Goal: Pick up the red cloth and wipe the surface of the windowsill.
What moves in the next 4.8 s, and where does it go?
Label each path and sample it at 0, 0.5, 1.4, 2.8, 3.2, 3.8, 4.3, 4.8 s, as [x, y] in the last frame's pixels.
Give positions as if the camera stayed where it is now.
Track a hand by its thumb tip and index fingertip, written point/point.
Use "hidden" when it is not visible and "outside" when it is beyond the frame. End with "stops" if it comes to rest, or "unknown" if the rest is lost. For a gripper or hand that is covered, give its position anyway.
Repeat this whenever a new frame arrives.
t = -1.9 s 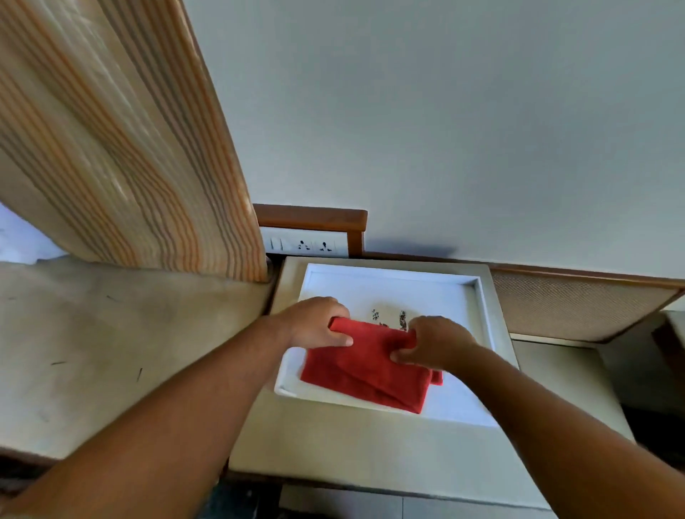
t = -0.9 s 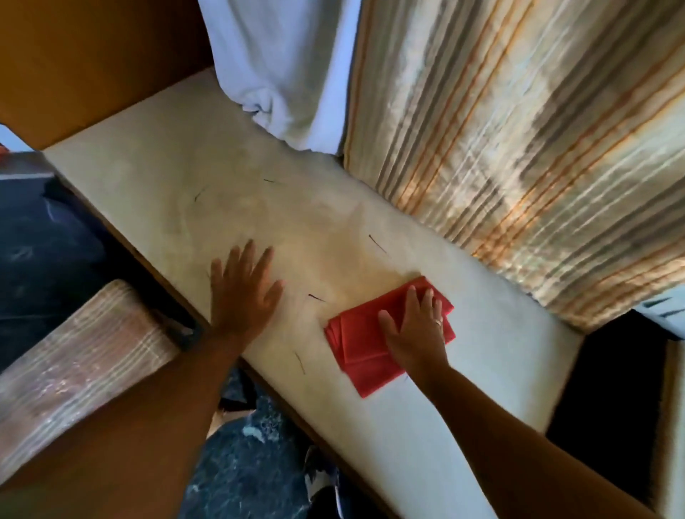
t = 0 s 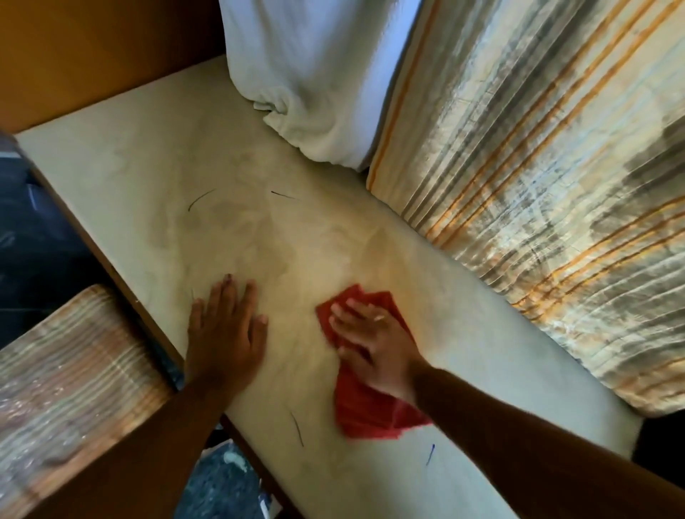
red cloth: [371, 366] [360, 463] [446, 371] [262, 397] [241, 198] [224, 201] [256, 238] [204, 267]
left hand: [261, 316]/[248, 284] [260, 316]/[246, 282] [260, 316]/[246, 282] [164, 191]/[151, 165] [160, 191]/[150, 164] stops
right hand: [344, 343]/[336, 317] [319, 470]/[309, 403] [411, 348]/[419, 314] [238, 413]/[208, 377] [218, 182]/[220, 163] [196, 187]/[195, 170] [231, 221]/[236, 205] [173, 263]/[174, 231]

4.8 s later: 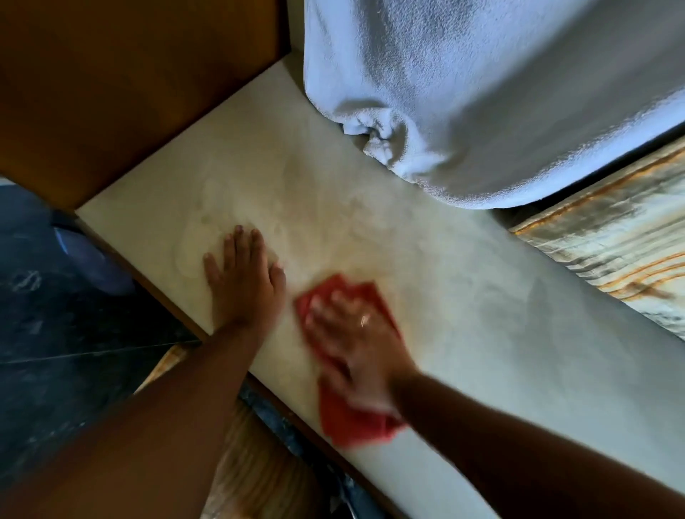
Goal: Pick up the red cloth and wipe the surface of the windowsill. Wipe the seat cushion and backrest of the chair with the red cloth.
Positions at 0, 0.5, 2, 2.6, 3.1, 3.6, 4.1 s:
red cloth: [353, 358] [374, 300] [415, 476] [85, 493] [161, 453] outside outside
left hand: [272, 269]/[251, 233] [271, 266]/[251, 232] [369, 481]/[357, 461] outside/[15, 480] [81, 484]/[69, 463] [77, 487]/[67, 466] outside/[40, 504]
right hand: [323, 363]/[311, 320] [346, 291]/[338, 259] [448, 493]/[451, 467] [123, 475]/[132, 452] [143, 485]/[119, 453] outside outside

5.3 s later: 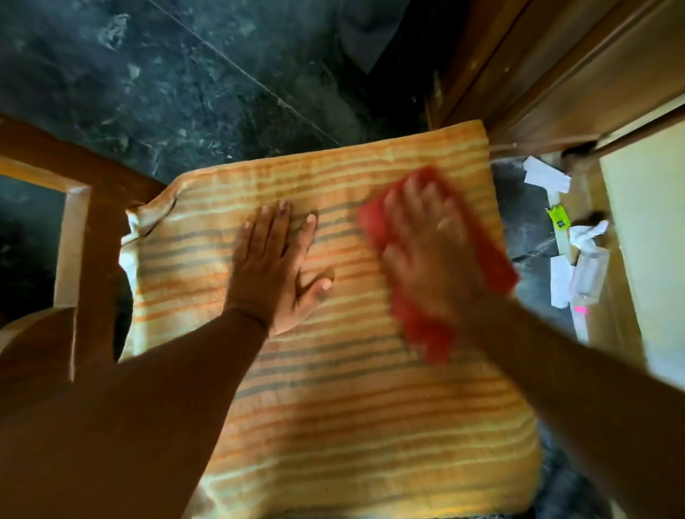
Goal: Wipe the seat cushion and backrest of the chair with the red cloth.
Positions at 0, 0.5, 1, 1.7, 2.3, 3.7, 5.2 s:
red cloth: [433, 257] [434, 262] [373, 442] [358, 416] [366, 235] [333, 393] hidden
left hand: [326, 274]/[307, 216] [325, 277]/[307, 218] [275, 316]/[245, 270] [262, 351]/[232, 301] [272, 181]/[277, 155] [245, 293]/[232, 250] unknown
right hand: [395, 217]/[404, 167] [398, 270]/[382, 213] [353, 487]/[303, 438] [327, 459]/[290, 418] [315, 231]/[320, 185] [303, 426]/[267, 384] unknown

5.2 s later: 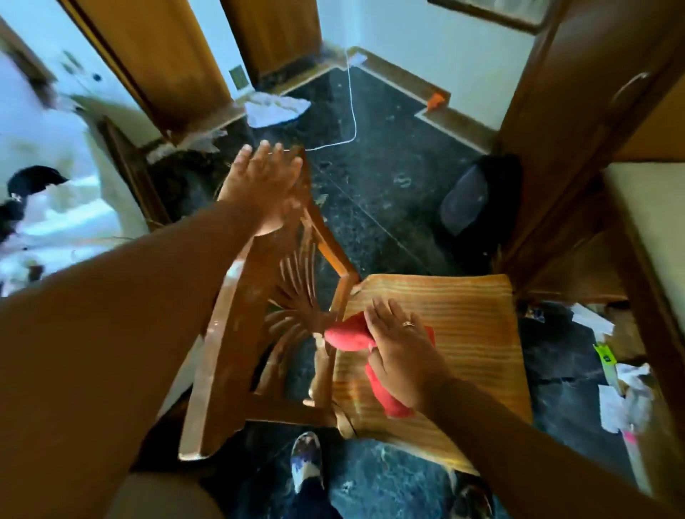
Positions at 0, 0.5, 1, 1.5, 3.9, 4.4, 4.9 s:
red cloth: [377, 353] [193, 324] [220, 292] [222, 268] hidden [300, 209] [232, 290]
left hand: [293, 195]/[294, 156] [294, 189]/[308, 163] [293, 185]/[304, 156] [292, 183]/[301, 155] unknown
right hand: [370, 345]/[366, 304] [157, 367]/[182, 312] [191, 332]/[195, 283] [200, 278]/[246, 239] unknown

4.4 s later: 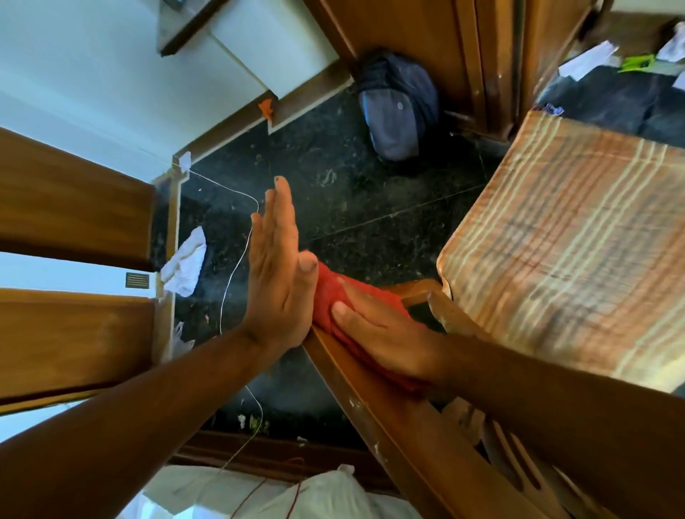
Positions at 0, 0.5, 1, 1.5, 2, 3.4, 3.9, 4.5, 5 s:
red cloth: [364, 321] outside outside [312, 363] [331, 372] [311, 321] [304, 341] [294, 366] [315, 358]
left hand: [309, 244]/[281, 183] [332, 232]/[336, 187] [315, 210]/[315, 171] [206, 250]/[226, 207] [379, 413]/[362, 383] [363, 330]/[350, 318] unknown
right hand: [328, 305]/[314, 275] outside/[411, 475] outside/[428, 440] [276, 368]/[275, 293] [341, 495]/[445, 391] [338, 484]/[447, 386] [350, 446]/[470, 383] [363, 477]/[408, 394] [308, 349]/[337, 355]

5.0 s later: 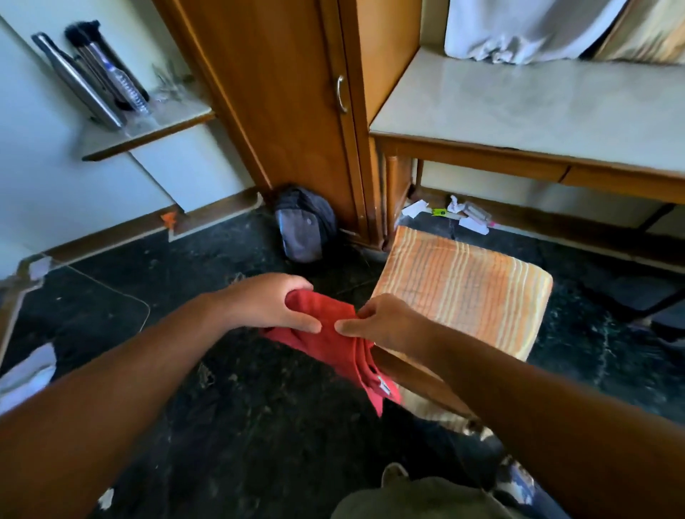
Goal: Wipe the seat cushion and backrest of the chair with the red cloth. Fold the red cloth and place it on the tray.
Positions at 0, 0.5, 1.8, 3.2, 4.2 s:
red cloth: [334, 340] [345, 280] outside outside outside
left hand: [324, 330]/[319, 291] [357, 208]/[349, 208] outside outside outside
right hand: [335, 326]/[351, 333] [362, 207]/[361, 214] outside outside outside

